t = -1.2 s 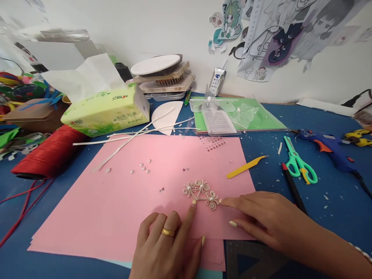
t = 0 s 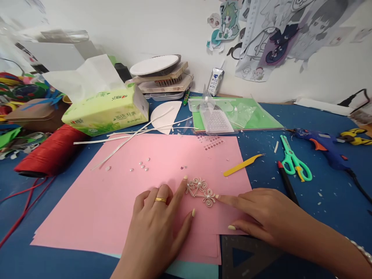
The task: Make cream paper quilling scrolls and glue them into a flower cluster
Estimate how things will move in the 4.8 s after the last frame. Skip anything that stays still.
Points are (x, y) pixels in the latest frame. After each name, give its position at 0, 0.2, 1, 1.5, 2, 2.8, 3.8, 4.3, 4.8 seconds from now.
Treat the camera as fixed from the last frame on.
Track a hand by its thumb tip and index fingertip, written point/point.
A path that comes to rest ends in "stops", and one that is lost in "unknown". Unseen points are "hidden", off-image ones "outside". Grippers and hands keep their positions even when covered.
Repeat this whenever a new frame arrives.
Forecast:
left hand: (185, 210)/(186, 180) (183, 208)/(186, 181) (184, 207)/(191, 181) (183, 208)/(193, 184) (184, 212)/(194, 199) (186, 212)/(195, 199) (187, 211)/(196, 197) (186, 212)/(196, 198) (187, 210)/(195, 205)
right hand: (235, 222)/(217, 201) (235, 225)/(219, 210) (235, 226)/(216, 209) (234, 225)/(216, 207) (234, 222)/(213, 197) (233, 221)/(212, 193) (229, 213)/(205, 199) (225, 213)/(206, 195) (223, 215)/(205, 193)

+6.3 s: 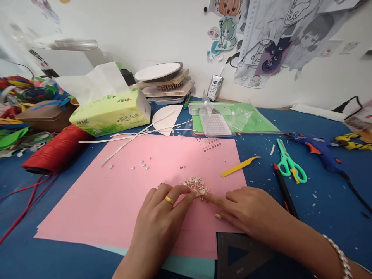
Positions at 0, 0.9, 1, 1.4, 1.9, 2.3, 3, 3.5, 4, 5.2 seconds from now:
cream quilled scroll with pearl: (187, 184) (189, 182) (189, 182) (189, 185) (197, 202) (199, 202) (188, 188) (204, 162) (211, 162) (218, 173)
cream quilled scroll with pearl: (197, 183) (197, 182) (198, 181) (198, 184) (210, 205) stops
cream quilled scroll with pearl: (204, 194) (204, 193) (204, 193) (205, 199) (212, 224) stops
blue hot glue gun: (320, 150) (320, 150) (320, 150) (320, 150) (320, 150) (320, 150) (320, 150) (320, 150) (325, 146) (308, 143)
left hand: (186, 198)/(199, 196) (188, 197)/(200, 193) (188, 197)/(200, 193) (189, 199)/(201, 198) (195, 214)/(208, 220) (193, 212)/(204, 210) (188, 192)/(186, 183) (208, 166)/(205, 165) (213, 168)/(214, 165) (220, 178)/(218, 171)
right hand: (219, 214)/(202, 192) (219, 215)/(203, 192) (219, 215)/(203, 191) (225, 205)/(211, 182) (245, 177)/(240, 178) (236, 186)/(229, 184) (297, 146)/(297, 154) (344, 149)/(343, 157) (305, 145)/(323, 155) (282, 154)/(318, 168)

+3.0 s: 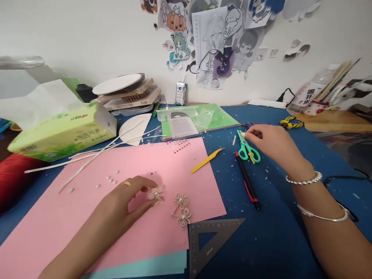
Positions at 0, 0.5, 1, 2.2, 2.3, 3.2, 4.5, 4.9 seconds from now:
cream quilled scroll with pearl: (157, 194) (169, 165) (175, 163) (176, 172) (177, 171) (175, 174) stops
blue hot glue gun: (253, 129) (253, 129) (266, 131) (220, 132) (219, 133) (210, 138) (210, 138) (215, 138)
left hand: (157, 197)/(155, 189) (172, 168)/(172, 168) (177, 169)/(178, 166) (178, 175)/(177, 170) (180, 176)/(176, 169) (177, 177)/(173, 169) stops
right hand: (245, 135)/(248, 141) (278, 130)/(281, 137) (257, 133)/(271, 138) (227, 144)/(250, 149) (228, 146)/(249, 151) (230, 150)/(246, 155) (229, 150)/(245, 151) (231, 149)/(244, 150)

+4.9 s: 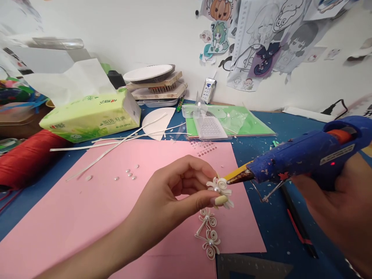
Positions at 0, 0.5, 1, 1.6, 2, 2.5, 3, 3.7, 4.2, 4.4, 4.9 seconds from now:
cream quilled scroll with pearl: (219, 191) (218, 191) (217, 191) (218, 191) (218, 190) (204, 168) (176, 133) (187, 145) (202, 163) (203, 168) (215, 185)
cream quilled scroll with pearl: (208, 219) (208, 219) (208, 219) (208, 219) (208, 219) (208, 219) (208, 219) (208, 219) (206, 216) (213, 196) (247, 189)
blue hot glue gun: (316, 153) (318, 155) (318, 155) (318, 156) (320, 153) (306, 134) (328, 134) (330, 158) stops
left hand: (226, 196)/(218, 185) (223, 196)/(215, 183) (220, 197)/(213, 184) (221, 197)/(214, 184) (222, 196)/(215, 184) (209, 170)/(202, 161) (177, 136)/(167, 128) (189, 149)/(183, 141) (205, 166)/(200, 156) (207, 169)/(201, 162) (217, 191)/(215, 179)
right hand: (292, 166)/(310, 171) (293, 166)/(311, 174) (292, 168)/(313, 179) (293, 168)/(318, 182) (289, 164)/(307, 168) (288, 150)/(308, 159) (312, 139)/(321, 148) (207, 230)/(215, 204) (203, 215)/(208, 208) (211, 200)/(212, 190) (244, 192)/(244, 183)

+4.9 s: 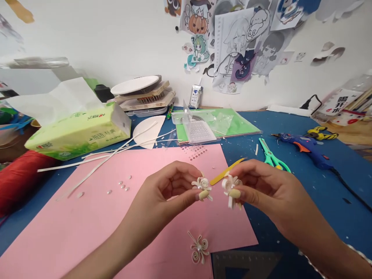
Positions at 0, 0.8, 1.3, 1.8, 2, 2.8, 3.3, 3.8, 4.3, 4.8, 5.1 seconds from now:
cream quilled scroll with pearl: (202, 187) (207, 196) (207, 195) (207, 197) (207, 197) (206, 194) (205, 192) (205, 192) (205, 199) (206, 223) (208, 222)
cream quilled scroll with pearl: (231, 187) (229, 193) (227, 194) (227, 194) (227, 194) (225, 193) (225, 192) (223, 189) (223, 195) (224, 210) (224, 210)
left hand: (205, 192)/(202, 181) (211, 204)/(212, 195) (211, 201)/(213, 194) (212, 205)/(214, 196) (213, 203)/(215, 194) (211, 199)/(211, 193) (210, 199)/(209, 187) (212, 197)/(209, 187) (208, 185)/(209, 188) (189, 171)/(187, 165) (195, 174)/(197, 168)
right hand: (229, 190)/(228, 181) (225, 196)/(225, 190) (222, 196)/(224, 190) (222, 197)/(223, 191) (222, 197)/(224, 192) (224, 193)/(220, 186) (228, 185)/(227, 194) (230, 181)/(227, 193) (226, 185)/(226, 196) (223, 193)/(229, 209) (224, 194)/(229, 209)

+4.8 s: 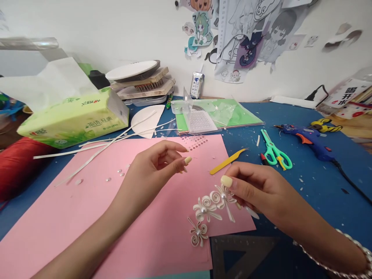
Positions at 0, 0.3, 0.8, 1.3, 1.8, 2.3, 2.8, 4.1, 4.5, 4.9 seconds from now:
cream quilled scroll with pearl: (205, 208) (207, 207) (206, 201) (206, 188) (204, 187) (205, 171) (199, 166) (205, 179) (206, 183) (206, 186)
cream quilled scroll with pearl: (223, 197) (224, 197) (220, 192) (221, 183) (217, 182) (218, 169) (213, 170) (222, 181) (223, 185) (222, 187)
left hand: (188, 159)/(186, 153) (195, 162)/(197, 156) (208, 190)/(209, 184) (208, 190)/(207, 184) (206, 190)/(206, 186) (207, 173)/(208, 169) (202, 167)/(199, 158) (210, 183)/(211, 176) (207, 187)/(217, 184) (208, 189)/(219, 186)
right hand: (223, 180)/(229, 196) (224, 181)/(229, 195) (220, 178)/(221, 190) (225, 169)/(223, 180) (219, 177)/(217, 183) (220, 164)/(219, 170) (217, 167)/(216, 171) (217, 187)/(214, 183) (221, 189)/(218, 188) (220, 193)/(217, 189)

